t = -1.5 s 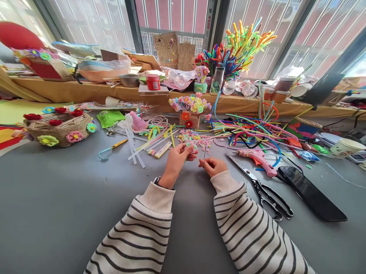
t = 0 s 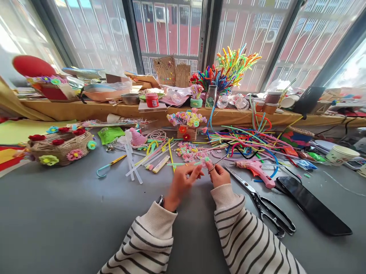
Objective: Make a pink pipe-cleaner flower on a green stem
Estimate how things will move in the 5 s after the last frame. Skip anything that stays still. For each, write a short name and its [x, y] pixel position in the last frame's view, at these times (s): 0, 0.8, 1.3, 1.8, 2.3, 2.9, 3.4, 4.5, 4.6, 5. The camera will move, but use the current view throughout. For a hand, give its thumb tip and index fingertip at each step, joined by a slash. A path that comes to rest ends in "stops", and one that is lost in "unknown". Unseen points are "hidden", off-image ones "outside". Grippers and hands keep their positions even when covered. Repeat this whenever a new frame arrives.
pink pipe-cleaner flower with green stem: [203, 161] [187, 161] stops
small metal scissors: [216, 164] [195, 174] stops
left hand: [200, 168]/[204, 174] [191, 159]/[188, 162] [191, 160]/[187, 160] [189, 160]/[187, 160] [190, 159]/[188, 160] [189, 159]/[188, 158] [190, 160]/[189, 159] [187, 159]/[187, 157] [188, 158]/[187, 157] [192, 162]/[189, 160]
right hand: [207, 163]/[210, 173] [188, 178]/[194, 188] [190, 178]/[200, 187] stops

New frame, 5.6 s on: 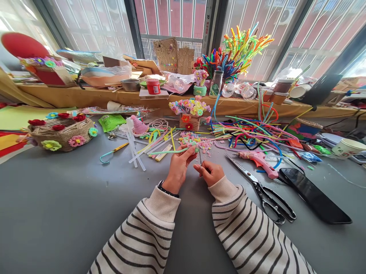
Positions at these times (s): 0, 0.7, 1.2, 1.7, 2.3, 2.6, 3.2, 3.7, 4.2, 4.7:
left hand: [194, 149]/[190, 147] [194, 149]/[190, 146] [194, 149]/[189, 146] [193, 148]/[183, 145] [193, 148]/[186, 145] [193, 148]/[188, 145] [193, 150]/[191, 146] stops

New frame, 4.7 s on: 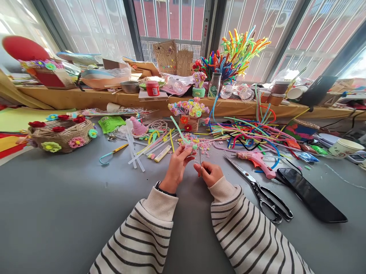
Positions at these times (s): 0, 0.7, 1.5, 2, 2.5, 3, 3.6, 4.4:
right hand: [195, 165]/[201, 177] [195, 165]/[203, 177] [197, 168]/[206, 178] [196, 168]/[206, 178] [198, 165]/[206, 176] [197, 167]/[206, 177] [198, 166]/[207, 176] [199, 169]/[211, 173]

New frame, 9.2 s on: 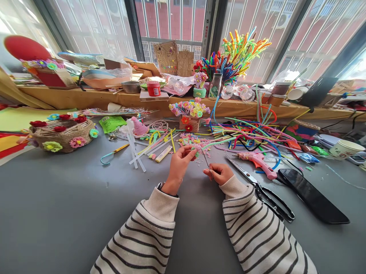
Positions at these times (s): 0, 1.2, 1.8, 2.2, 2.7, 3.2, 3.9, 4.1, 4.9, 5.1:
pink pipe-cleaner flower with green stem: [197, 149] [199, 153] [200, 155] [201, 157] [200, 155] [200, 156] [198, 151] stops
small metal scissors: [207, 163] [219, 158] [209, 154] [208, 155] [209, 153] [209, 154] [218, 154] [206, 162] [203, 162] [203, 163]
left hand: [197, 151]/[195, 149] [199, 154]/[198, 152] [202, 156]/[203, 154] [200, 154]/[199, 155] [201, 156]/[198, 154] [202, 157]/[195, 152] [196, 151]/[191, 150] [195, 151]/[190, 149] stops
right hand: [204, 170]/[213, 178] [211, 158]/[214, 164] [206, 156]/[206, 160] [205, 156]/[206, 161] [204, 156]/[205, 158] [204, 157]/[207, 161] [209, 157]/[212, 165] [200, 166]/[209, 173] [200, 168]/[208, 174] [197, 170]/[208, 175]

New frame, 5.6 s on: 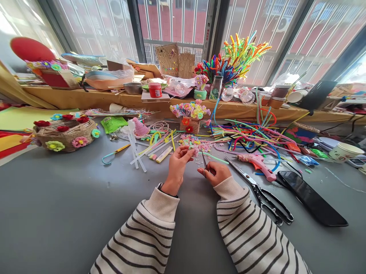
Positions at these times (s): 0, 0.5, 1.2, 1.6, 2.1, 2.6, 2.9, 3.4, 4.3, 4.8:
left hand: [194, 151]/[190, 148] [194, 152]/[190, 149] [195, 152]/[191, 149] [195, 152]/[192, 149] [195, 152]/[192, 148] [196, 153]/[193, 149] [195, 152]/[192, 149] [200, 155]/[197, 152] [196, 153]/[193, 150] [195, 152]/[192, 148]

